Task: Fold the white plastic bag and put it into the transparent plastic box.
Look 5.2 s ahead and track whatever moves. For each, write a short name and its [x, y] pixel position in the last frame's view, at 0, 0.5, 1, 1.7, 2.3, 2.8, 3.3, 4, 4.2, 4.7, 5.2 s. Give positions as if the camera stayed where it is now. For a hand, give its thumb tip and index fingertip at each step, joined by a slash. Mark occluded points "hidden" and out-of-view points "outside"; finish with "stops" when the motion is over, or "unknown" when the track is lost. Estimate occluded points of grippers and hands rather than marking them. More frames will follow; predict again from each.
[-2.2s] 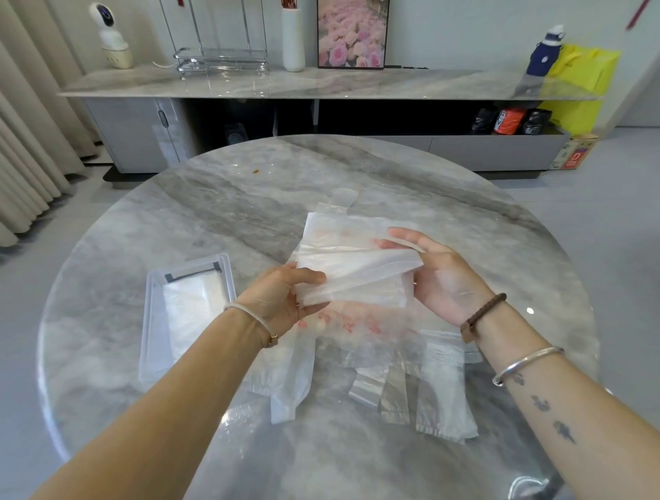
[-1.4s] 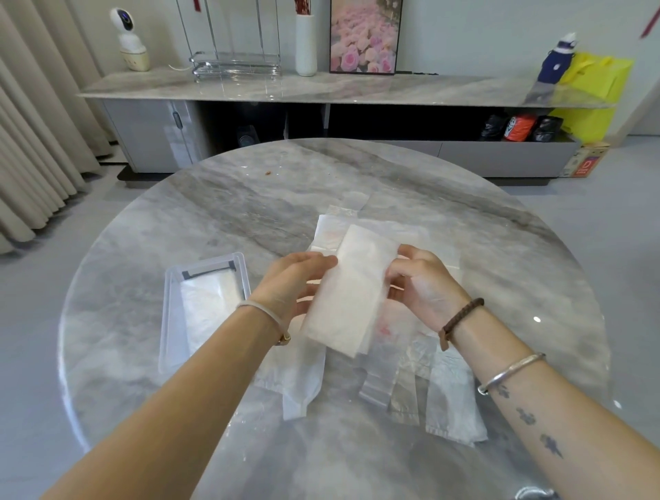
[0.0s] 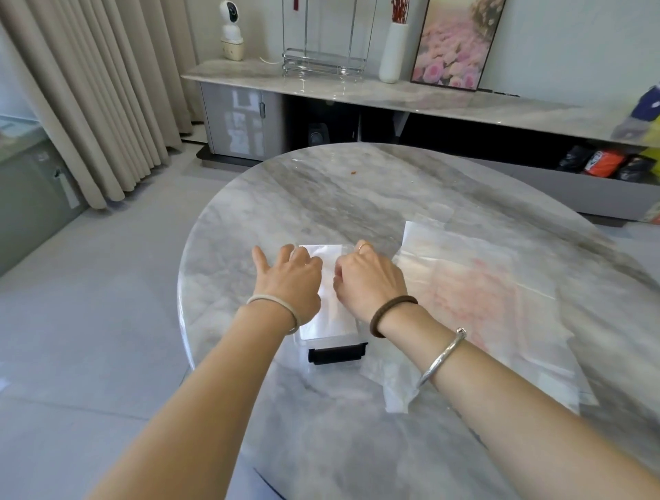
white plastic bag: [327, 294] [326, 302] [325, 307] [348, 318] [326, 289] stops
white plastic bag: [474, 306] [474, 306] [474, 306] [474, 306] [480, 328] [486, 358] [464, 358] [427, 351] [426, 351] [468, 342] [460, 331]
left hand: [310, 283]/[313, 262] [329, 289]/[318, 250] [317, 291]/[311, 269] [343, 263]/[344, 255] [490, 336]/[479, 301] [468, 333]/[460, 311] [425, 279]/[427, 284] [408, 304]/[386, 276] [405, 302]/[385, 275] [460, 281]/[441, 288] [444, 263]/[443, 253]
right hand: [341, 267]/[339, 266] [330, 286]/[325, 265] [332, 301]/[329, 295] [378, 276]/[364, 262] [537, 316]/[560, 315] [548, 309]/[547, 295] [486, 295]/[486, 286] [472, 316]/[482, 323] [471, 321]/[493, 318] [512, 277]/[520, 273] [514, 279]/[511, 270]

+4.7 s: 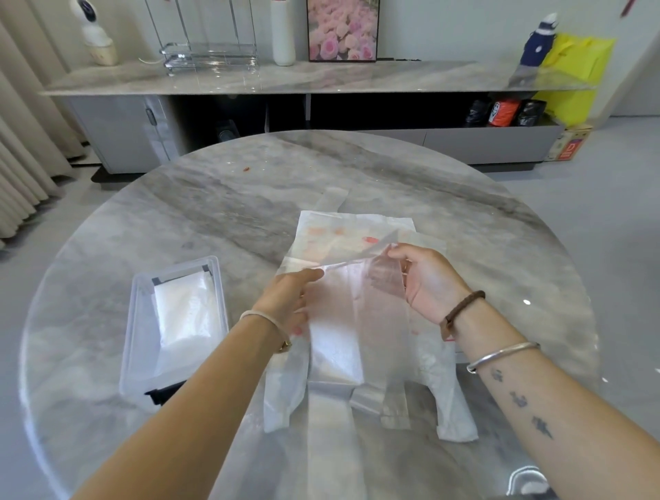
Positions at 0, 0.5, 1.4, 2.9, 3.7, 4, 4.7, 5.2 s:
white plastic bag: [354, 330] [343, 321] [343, 292] [351, 282] [329, 298] [326, 290] [178, 301] [186, 311]
left hand: [331, 269]/[321, 279] [310, 255]/[310, 243] [317, 270]/[313, 266] [313, 261]/[313, 257] [315, 250]/[327, 261] [308, 265]/[313, 258] [144, 279]/[125, 253] [157, 299]/[139, 252]
right hand: [381, 253]/[383, 249] [383, 255]/[376, 247] [376, 265]/[382, 248] [378, 262]/[396, 260] [327, 269]/[315, 266] [335, 281]/[329, 277] [203, 298]/[199, 282] [203, 314]/[188, 310]

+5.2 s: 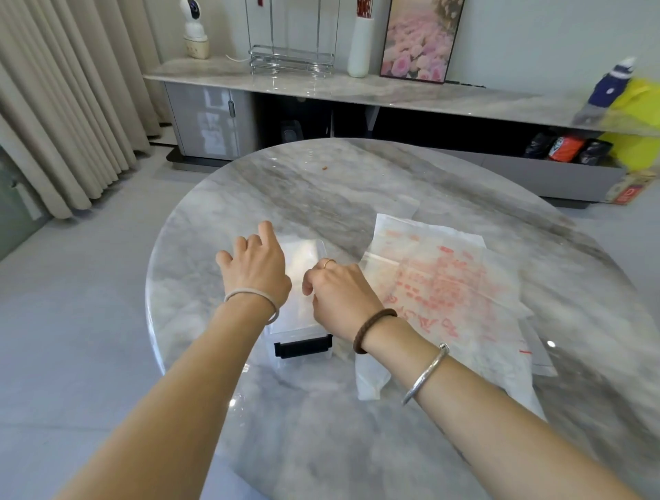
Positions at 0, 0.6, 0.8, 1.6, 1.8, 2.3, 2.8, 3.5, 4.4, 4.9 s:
white plastic bag: [443, 291] [443, 291] [443, 291] [443, 291] [457, 303] [471, 332] [459, 337] [421, 337] [432, 317] [449, 314]
left hand: [273, 269]/[264, 226] [285, 286]/[295, 275] [283, 278]/[296, 268] [429, 313]/[426, 287] [437, 319]/[425, 303] [451, 339]/[446, 315] [422, 317]/[433, 317] [374, 298]/[360, 281] [401, 277]/[389, 258] [405, 264]/[402, 259]
right hand: [320, 287]/[301, 283] [287, 317]/[306, 319] [290, 318]/[307, 313] [485, 297]/[514, 301] [497, 298]/[522, 304] [506, 298]/[517, 300] [466, 269]/[457, 278] [444, 307]/[456, 309] [460, 277]/[471, 259] [470, 278]/[463, 272]

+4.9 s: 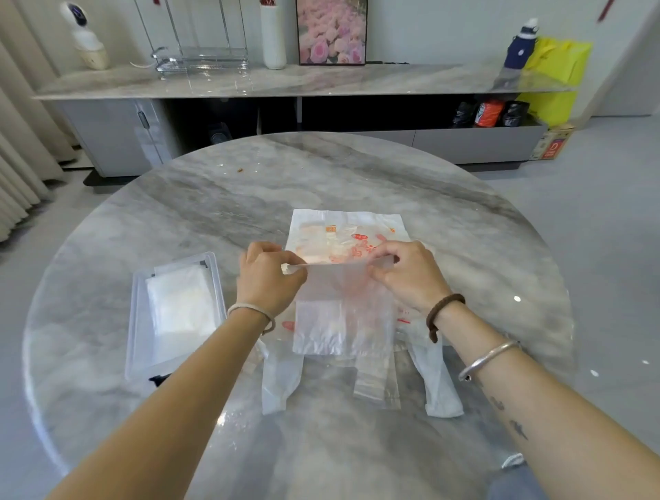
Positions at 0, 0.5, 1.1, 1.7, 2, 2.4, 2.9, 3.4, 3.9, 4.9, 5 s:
white plastic bag: [344, 307] [339, 273] [343, 234] [338, 272] [349, 306] [351, 322] [347, 314] [344, 290] [337, 273] [271, 252] [255, 248]
left hand: [302, 262]/[302, 257] [301, 234]/[302, 225] [304, 222]/[308, 205] [301, 252]/[303, 232] [306, 282]/[285, 259] [346, 341]/[326, 286] [314, 343]/[332, 294] [314, 291]/[335, 272] [296, 261]/[328, 254] [260, 278]/[251, 268] [249, 280]/[242, 266]
right hand: [367, 265]/[361, 259] [366, 259]/[364, 240] [372, 223]/[374, 209] [366, 253]/[360, 242] [370, 286]/[369, 279] [371, 299]/[375, 295] [373, 301]/[377, 292] [365, 265]/[369, 265] [361, 267]/[355, 241] [296, 258]/[297, 254] [284, 255]/[284, 250]

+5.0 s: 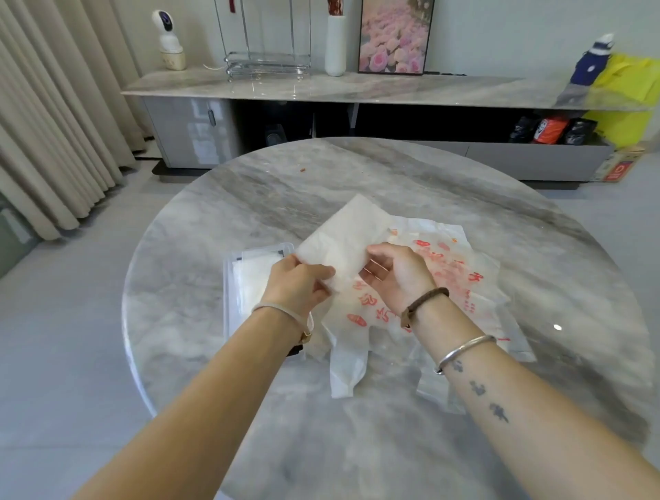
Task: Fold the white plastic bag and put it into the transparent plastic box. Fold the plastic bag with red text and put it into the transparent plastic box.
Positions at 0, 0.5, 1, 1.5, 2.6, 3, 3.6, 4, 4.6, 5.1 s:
white plastic bag: [343, 242] [292, 245] [263, 289] [267, 296] [274, 290] stops
plastic bag with red text: [428, 287] [428, 287] [428, 287] [428, 287] [428, 287] [428, 296] [446, 321] [445, 298] [440, 302] [433, 300]
left hand: [334, 272]/[332, 258] [293, 257]/[267, 243] [239, 286]/[251, 257] [258, 307]/[260, 273] [403, 305]/[401, 282] [440, 334]/[419, 317] [409, 300]/[400, 287] [411, 257]/[414, 283] [414, 254]/[415, 277] [405, 250]/[437, 262]
right hand: [363, 252]/[367, 247] [317, 244]/[319, 238] [287, 276]/[287, 282] [283, 281]/[272, 276] [443, 296]/[465, 287] [453, 293]/[468, 302] [466, 279]/[456, 274] [463, 263]/[447, 257] [452, 259]/[433, 255] [424, 261]/[404, 267]

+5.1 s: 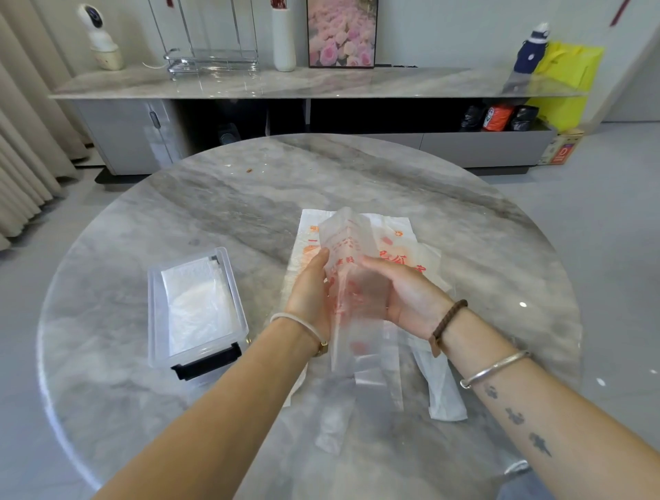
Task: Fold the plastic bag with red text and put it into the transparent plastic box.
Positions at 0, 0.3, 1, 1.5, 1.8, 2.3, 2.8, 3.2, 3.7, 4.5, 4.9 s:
plastic bag with red text: [358, 299] [365, 295] [362, 292] [360, 311] [358, 309] [364, 298] [349, 299] [355, 294] [351, 292] [326, 279] [316, 276]
left hand: [334, 248]/[366, 259] [339, 256]/[355, 261] [347, 269]/[361, 265] [362, 308]/[381, 317] [349, 299]/[361, 321] [360, 283]/[374, 294] [343, 259]/[363, 266] [331, 252]/[349, 256] [328, 251]/[334, 260] [308, 259]/[316, 253] [287, 257]/[298, 248]
right hand: [353, 259]/[336, 266] [374, 262]/[345, 259] [379, 259]/[373, 258] [395, 266]/[392, 262] [406, 254]/[408, 252] [409, 234]/[417, 236] [410, 227]/[404, 256] [376, 249]/[377, 237] [367, 257]/[370, 249] [361, 269]/[358, 280] [345, 296]/[344, 296]

